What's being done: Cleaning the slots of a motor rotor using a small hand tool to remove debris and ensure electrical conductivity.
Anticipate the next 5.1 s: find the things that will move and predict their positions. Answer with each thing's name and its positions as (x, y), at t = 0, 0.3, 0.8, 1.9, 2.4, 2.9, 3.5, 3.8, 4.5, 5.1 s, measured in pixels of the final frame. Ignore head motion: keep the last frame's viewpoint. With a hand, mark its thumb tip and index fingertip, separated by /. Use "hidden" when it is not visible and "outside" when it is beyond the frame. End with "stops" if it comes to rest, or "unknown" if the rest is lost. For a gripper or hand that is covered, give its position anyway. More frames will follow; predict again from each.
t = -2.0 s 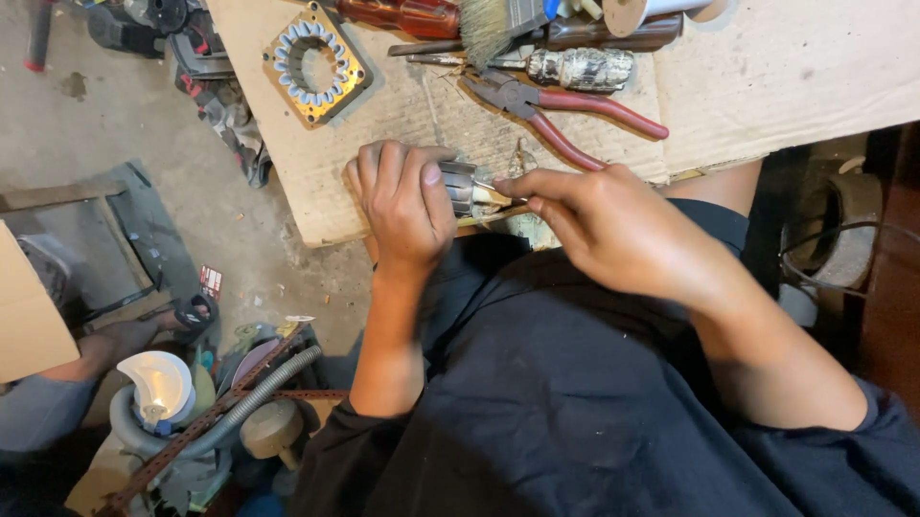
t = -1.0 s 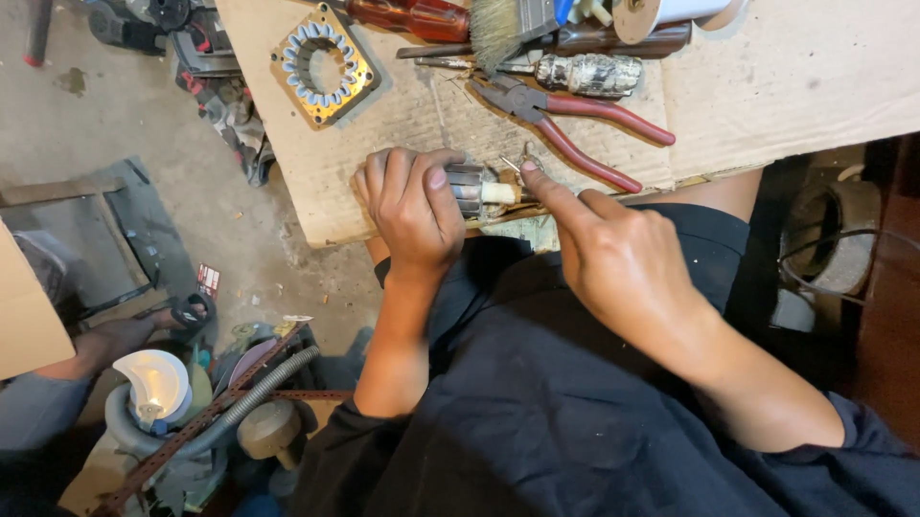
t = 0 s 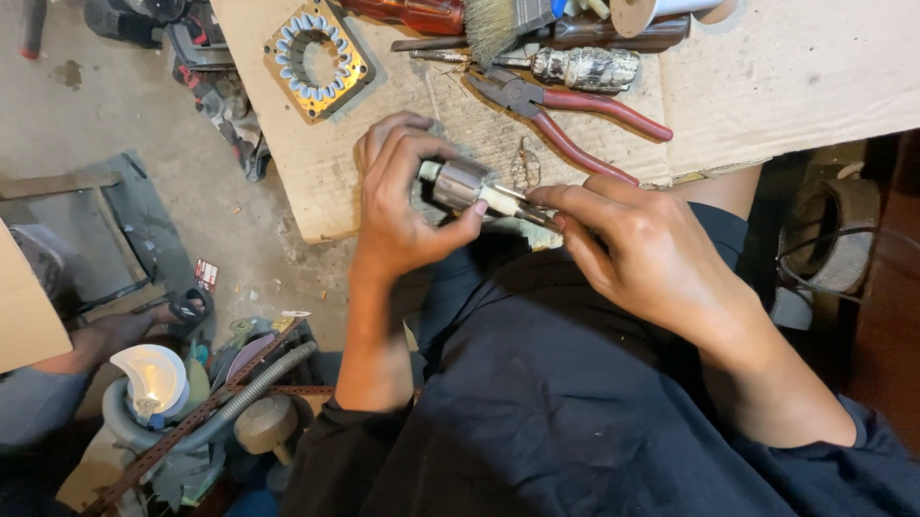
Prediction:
metal motor rotor: (459, 185) (460, 174) (471, 175) (472, 171) (472, 182) (481, 184) (482, 180) (482, 183) (469, 189) (457, 200)
small thin metal pick tool: (529, 201) (528, 191) (538, 188) (547, 192) (505, 189) (514, 190) (525, 197) (518, 193) (525, 206) (501, 219)
left hand: (481, 201)/(451, 159) (471, 193)/(476, 144) (466, 128)/(480, 155) (465, 124)/(483, 152) (481, 131)/(476, 161) (500, 132)/(488, 166) (489, 130)/(488, 160) (502, 128)/(485, 166) (458, 159)/(474, 163) (433, 175)/(455, 169)
right hand: (562, 221)/(533, 192) (567, 212)/(532, 186) (556, 199)/(523, 181) (577, 203)/(525, 182) (566, 191)/(539, 191) (555, 182)/(519, 181) (579, 217)/(529, 193) (582, 185)/(526, 183) (567, 214)/(529, 197) (550, 229)/(511, 210)

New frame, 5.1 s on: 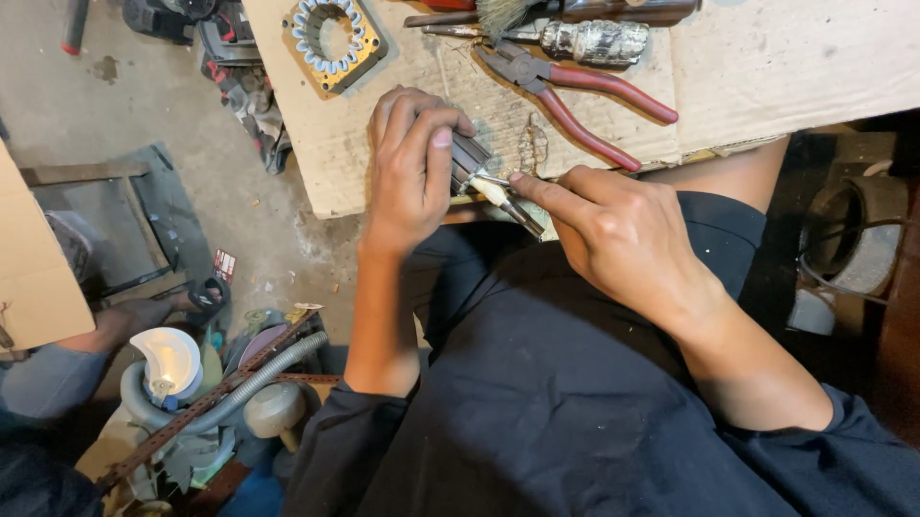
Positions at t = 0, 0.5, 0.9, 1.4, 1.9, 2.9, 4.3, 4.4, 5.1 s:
left hand: (440, 131)/(463, 132) (451, 101)/(473, 124) (461, 110)/(475, 133) (462, 109)/(477, 136) (456, 106)/(480, 128) (448, 109)/(475, 136) (446, 112)/(477, 133) stops
right hand: (557, 195)/(518, 174) (576, 200)/(514, 161) (547, 177)/(506, 166) (558, 166)/(511, 168) (570, 198)/(521, 178) (549, 202)/(517, 189) (541, 204)/(512, 187) (540, 205)/(511, 188) (525, 229)/(488, 178)

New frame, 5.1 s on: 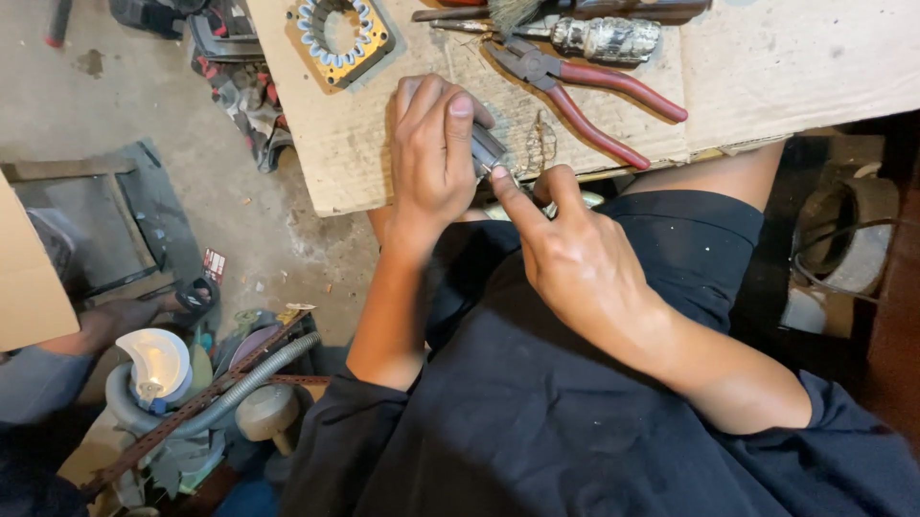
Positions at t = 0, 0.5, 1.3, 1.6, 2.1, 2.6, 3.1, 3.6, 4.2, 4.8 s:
metal motor rotor: (483, 149) (495, 136) (502, 126) (507, 126) (501, 135) stops
small thin metal pick tool: (523, 191) (551, 174) (541, 149) (546, 137) (550, 158) (543, 153) (539, 155) (536, 154) (546, 153) (549, 152)
left hand: (455, 105)/(484, 125) (472, 67)/(478, 73) (476, 55)/(488, 85) (466, 65)/(475, 101) (481, 85)/(512, 92) (489, 88)/(507, 109) (487, 88)/(509, 113) (481, 86)/(504, 111) stops
right hand: (535, 226)/(497, 174) (582, 209)/(560, 171) (587, 189)/(548, 148) (590, 189)/(551, 137) (587, 186)/(562, 153) (584, 189)/(552, 151) (587, 209)/(545, 156) (576, 200)/(546, 155) (581, 173)/(557, 148) (584, 175)/(559, 149)

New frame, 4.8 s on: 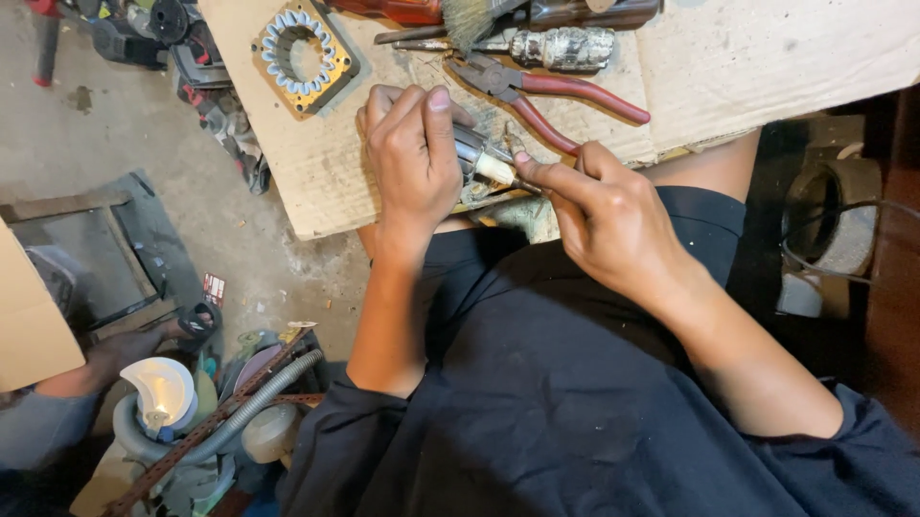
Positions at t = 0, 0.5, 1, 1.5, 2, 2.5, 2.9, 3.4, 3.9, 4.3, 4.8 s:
metal motor rotor: (466, 149) (469, 148) (467, 148) (463, 155) (456, 159) stops
small thin metal pick tool: (513, 164) (514, 162) (512, 163) (512, 172) (511, 177) (509, 201) (495, 199) (489, 186) stops
left hand: (438, 100)/(469, 125) (442, 98)/(469, 124) (441, 98)/(470, 124) (438, 99)/(470, 131) (449, 113)/(464, 136) (447, 120)/(460, 138) (431, 115)/(458, 143) stops
right hand: (550, 184)/(523, 160) (552, 180)/(525, 157) (551, 183)/(521, 161) (554, 188)/(517, 171) (552, 196)/(517, 172) (528, 204)/(496, 184) (529, 220)/(495, 194) (541, 231)/(495, 186) (537, 226)/(494, 184) (526, 209)/(494, 193) (532, 221)/(497, 191)

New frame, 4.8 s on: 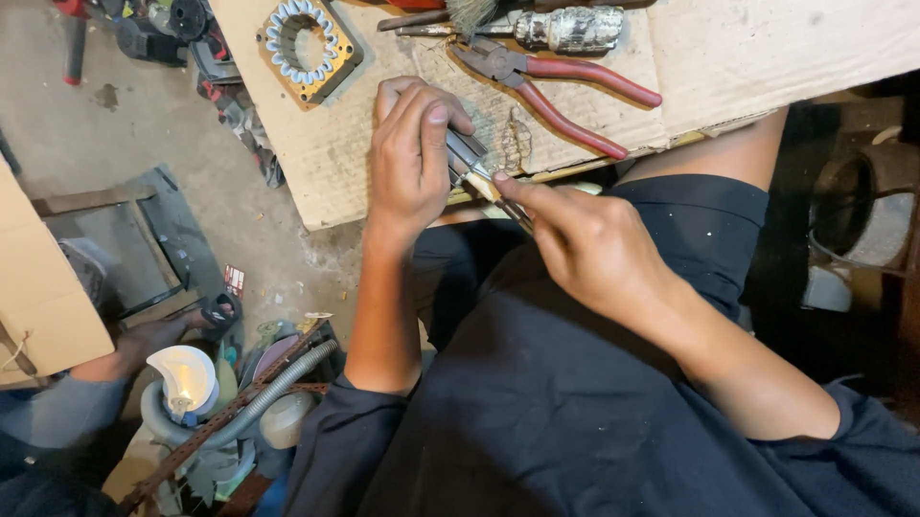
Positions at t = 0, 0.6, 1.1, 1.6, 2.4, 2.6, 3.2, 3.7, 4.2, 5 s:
metal motor rotor: (459, 155) (459, 153) (466, 149) (477, 144) (464, 158) stops
small thin metal pick tool: (492, 180) (479, 175) (495, 175) (500, 151) (510, 173) (519, 184) (504, 179) (504, 164) (507, 176) (502, 179)
left hand: (434, 109)/(464, 132) (429, 108)/(462, 130) (436, 103)/(470, 126) (449, 90)/(473, 119) (430, 113)/(469, 130) (433, 112)/(466, 134) (435, 110)/(468, 132) (440, 108)/(472, 127) (435, 110)/(468, 132) (432, 108)/(466, 134)
right hand: (538, 212)/(501, 181) (527, 218)/(485, 174) (536, 211)/(499, 176) (560, 196)/(508, 152) (546, 197)/(520, 173) (547, 209)/(527, 183) (549, 207)/(514, 177) (560, 207)/(513, 164) (556, 211)/(517, 174) (551, 224)/(509, 177)

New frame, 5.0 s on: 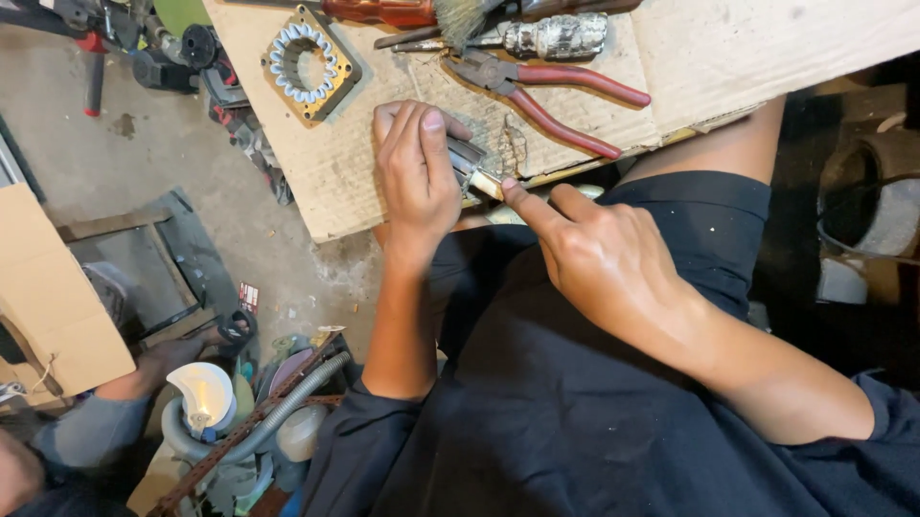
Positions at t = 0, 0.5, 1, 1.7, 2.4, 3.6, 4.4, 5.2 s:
metal motor rotor: (461, 162) (458, 161) (444, 173) (431, 181) (431, 171) (417, 202) (411, 191) (401, 189)
small thin metal pick tool: (500, 182) (497, 180) (489, 179) (493, 190) (553, 149) (496, 187) (482, 179) (485, 183)
left hand: (427, 118)/(462, 141) (423, 119)/(461, 141) (447, 188)/(449, 146) (453, 202)/(412, 138) (442, 202)/(415, 143) (428, 248)/(377, 187) (420, 243)/(381, 189) (399, 224)/(353, 183)
right hand: (550, 225)/(507, 181) (539, 216)/(503, 182) (540, 211)/(496, 176) (526, 200)/(483, 184) (571, 152)/(550, 143) (505, 191)/(490, 181) (493, 181)/(479, 170) (499, 186)/(485, 175)

